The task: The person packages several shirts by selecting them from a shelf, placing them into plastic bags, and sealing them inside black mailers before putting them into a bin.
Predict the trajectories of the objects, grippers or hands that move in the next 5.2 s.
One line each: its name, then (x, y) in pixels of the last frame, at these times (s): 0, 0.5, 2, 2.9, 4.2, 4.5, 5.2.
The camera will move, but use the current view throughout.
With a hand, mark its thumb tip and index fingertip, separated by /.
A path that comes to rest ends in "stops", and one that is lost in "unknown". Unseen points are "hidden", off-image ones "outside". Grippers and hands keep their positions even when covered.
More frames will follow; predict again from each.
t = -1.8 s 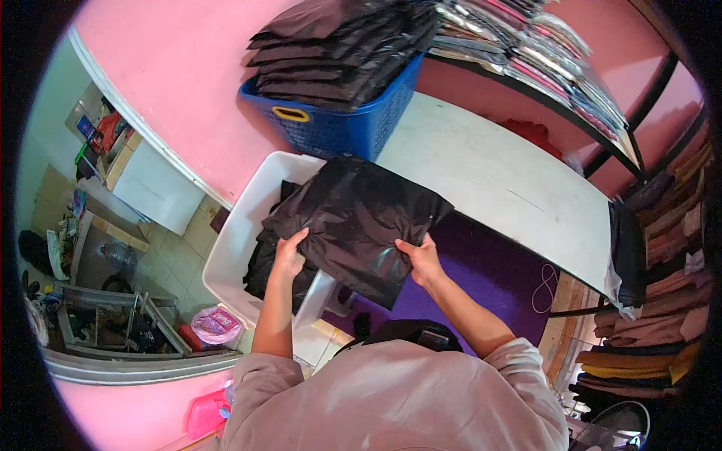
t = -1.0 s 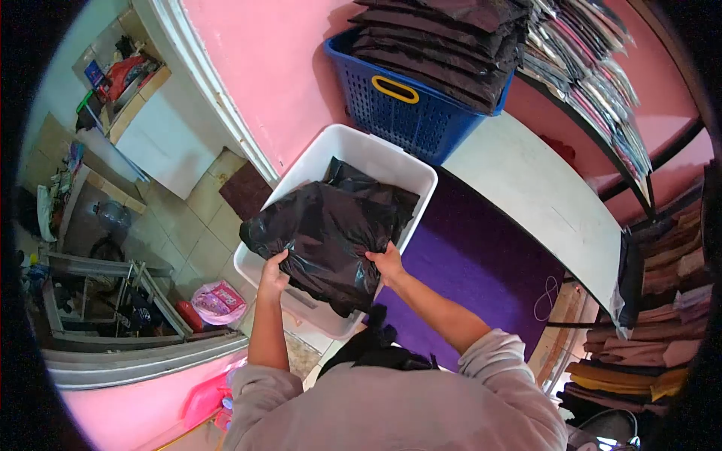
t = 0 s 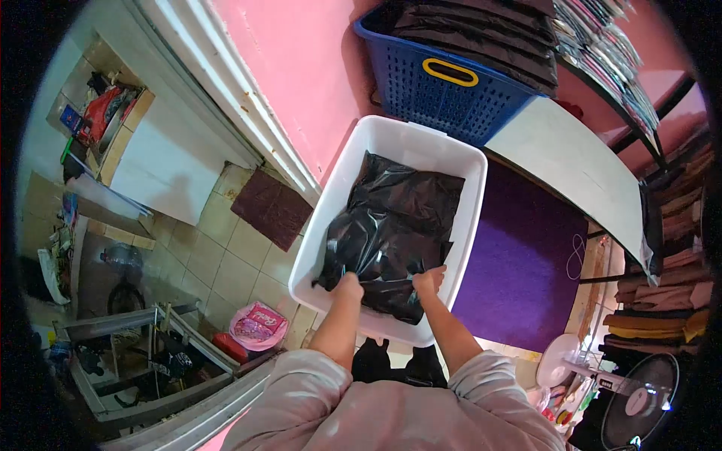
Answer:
filled black plastic mailer: (381, 259) (389, 249) (389, 242) stops
dark Adidas shirt in clear bag: hidden hidden (652, 102) (652, 102) (653, 90) (651, 89) (653, 143)
left hand: (354, 280)/(345, 279) (374, 240)/(370, 219) (470, 271)/(465, 257) (555, 246)/(547, 235) (602, 189)/(597, 174) stops
right hand: (419, 274)/(442, 263) (394, 264)/(419, 227) (512, 295)/(508, 288) (572, 299)/(572, 291) (649, 103)/(650, 96) (648, 100)/(647, 98) (651, 183)/(650, 178)

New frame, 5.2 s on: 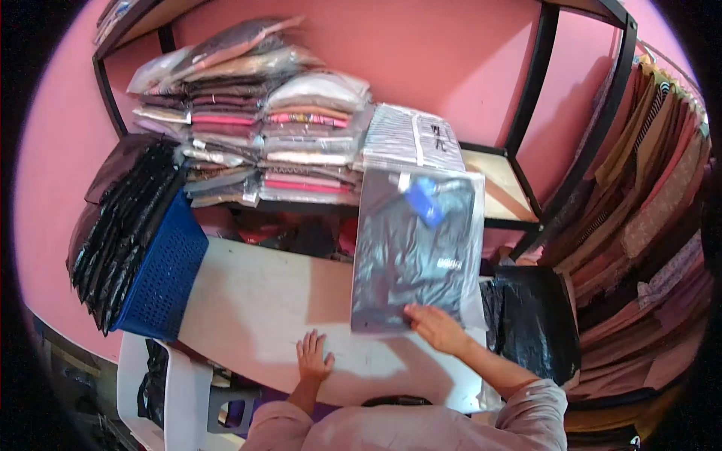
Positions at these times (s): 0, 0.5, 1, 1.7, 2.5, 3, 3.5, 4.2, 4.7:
dark Adidas shirt in clear bag: (415, 248) (398, 339) (403, 327) (424, 339) (434, 323) (433, 320) (434, 321) (429, 345) (435, 347)
left hand: (332, 356)/(323, 336) (360, 341)/(351, 326) (373, 303)/(370, 301) (360, 372)/(382, 371) (396, 324)/(383, 325) (398, 356)/(410, 327) (385, 339)/(394, 325) (402, 313)/(393, 302) (402, 333)/(394, 312)
right hand: (418, 331)/(415, 322) (435, 355)/(439, 341) (441, 311)/(441, 306) (459, 393)/(454, 386) (428, 357)/(439, 336) (433, 367)/(446, 337) (465, 361)/(467, 347) (470, 332)/(491, 318) (460, 347)/(475, 326)

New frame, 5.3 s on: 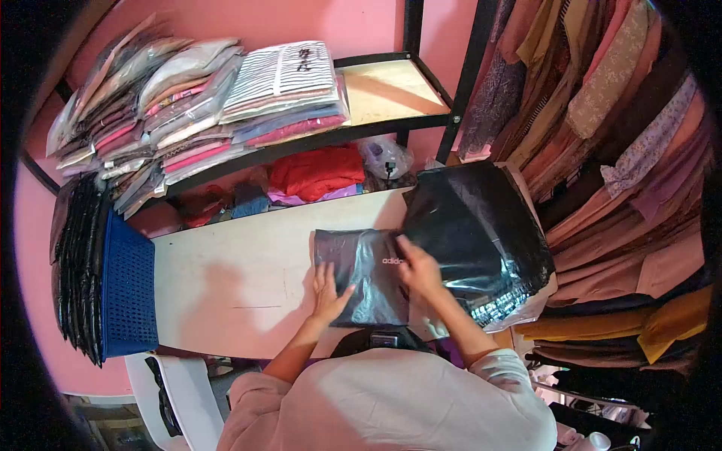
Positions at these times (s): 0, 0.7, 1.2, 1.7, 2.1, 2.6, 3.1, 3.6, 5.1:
dark Adidas shirt in clear bag: (361, 277) (387, 254) (367, 280) (366, 285) (381, 267) (388, 276) (387, 287) (394, 290) (369, 276)
black plastic mailer with adhesive strip: (472, 239) (315, 278) (286, 284) (272, 286) (274, 279) (277, 269) (278, 269) (281, 265) (294, 255)
left hand: (352, 288)/(327, 263) (269, 290)/(267, 292) (240, 305)/(232, 309) (290, 309)/(266, 297) unknown
right hand: (405, 265)/(404, 240) (392, 299)/(382, 281) (385, 285)/(379, 267) (367, 261)/(366, 233) (406, 256)/(404, 246) (426, 266)/(417, 265) (421, 263)/(435, 236) (381, 254)/(379, 245) (331, 307)/(327, 301)

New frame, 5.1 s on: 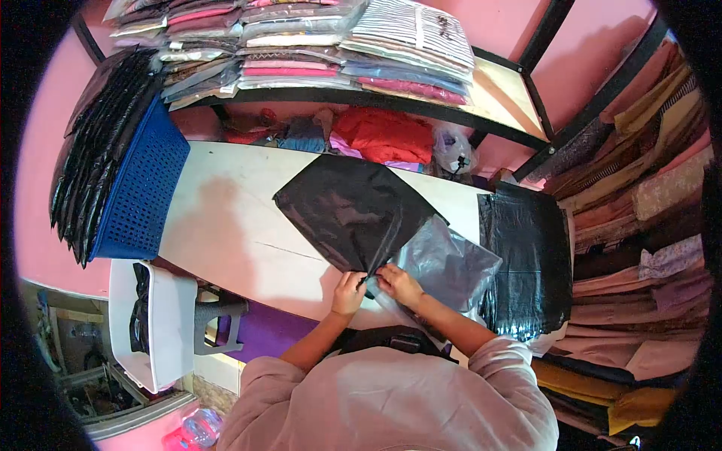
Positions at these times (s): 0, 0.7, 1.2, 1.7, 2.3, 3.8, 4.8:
dark Adidas shirt in clear bag: (448, 268) (448, 268) (426, 261) (423, 263) (411, 276) stops
black plastic mailer with adhesive strip: (355, 212) (351, 206) (351, 203) (370, 191) (375, 194) (397, 198) (417, 238)
left hand: (363, 284)/(363, 275) (364, 276)/(358, 263) (371, 273)/(372, 261) (363, 254)/(366, 242) (355, 252)/(361, 242) (345, 234)/(350, 221) (349, 287)/(351, 280)
right hand: (380, 280)/(379, 272) (379, 258)/(381, 254) (447, 245)/(463, 228) (465, 285)/(464, 265) (463, 284)/(471, 286) (446, 228)/(450, 228) (454, 311)/(454, 309)

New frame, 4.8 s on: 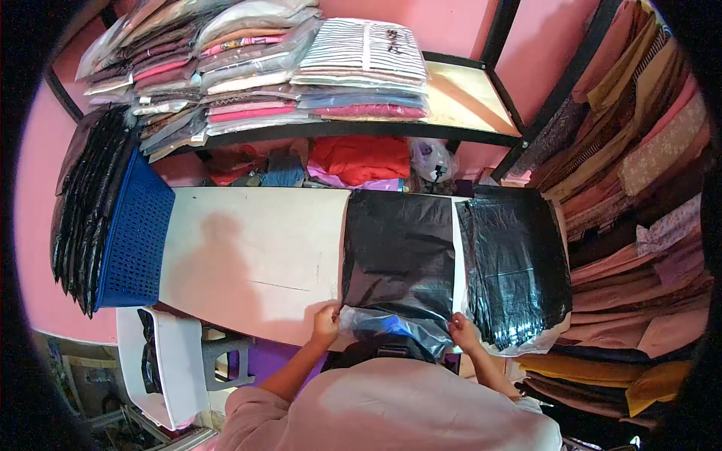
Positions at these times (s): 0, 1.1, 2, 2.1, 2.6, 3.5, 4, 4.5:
dark Adidas shirt in clear bag: (395, 327) (403, 294) (397, 291) (396, 291) (395, 284) (377, 290) (383, 287) (384, 244)
black plastic mailer with adhesive strip: (398, 257) (392, 225) (385, 225) (387, 226) (386, 221) (369, 218) (371, 216) (389, 209)
left hand: (339, 313)/(339, 305) (344, 275)/(340, 260) (338, 284)/(338, 279) (338, 287)/(337, 282) (391, 307)/(388, 286) (353, 331)/(357, 319) (333, 273)/(329, 269) (303, 215)/(295, 231)
right hand: (447, 322)/(446, 320) (426, 322)/(415, 300) (422, 325)/(420, 298) (423, 328)/(416, 308) (433, 300)/(423, 289) (418, 295)/(417, 270) (434, 255)/(436, 256) (481, 196)/(478, 209)

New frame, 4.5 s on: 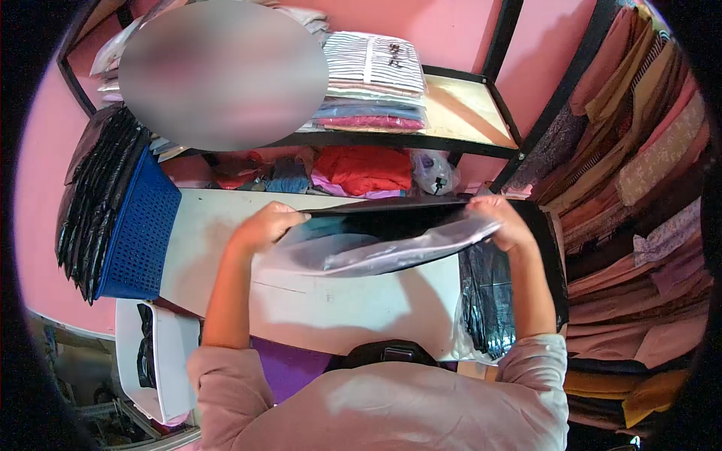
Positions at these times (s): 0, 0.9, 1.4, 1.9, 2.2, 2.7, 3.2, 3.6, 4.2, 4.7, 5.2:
dark Adidas shirt in clear bag: (378, 248) (297, 174) hidden hidden hidden hidden hidden hidden hidden hidden hidden
black plastic mailer with adhesive strip: (384, 214) (387, 194) (387, 253) (387, 256) (386, 256) (385, 256) (388, 251) (384, 246) stops
left hand: (302, 216)/(294, 231) (286, 155)/(268, 164) (331, 304)/(326, 301) (333, 307)/(329, 308) (332, 303)/(331, 304) (330, 306)/(327, 304) (355, 327)/(363, 318) (332, 306)/(341, 300) (323, 314)/(335, 302) (336, 300)/(340, 290) (353, 295)/(348, 292)
right hand: (471, 202)/(467, 215) (504, 152)/(503, 155) (438, 311)/(443, 310) (424, 318)/(423, 311) (367, 327)/(358, 311) (351, 300)/(355, 296) (386, 318)/(386, 307) (412, 310)/(406, 297) (432, 325)/(424, 308) (379, 319)/(369, 306) (390, 292)/(390, 290)

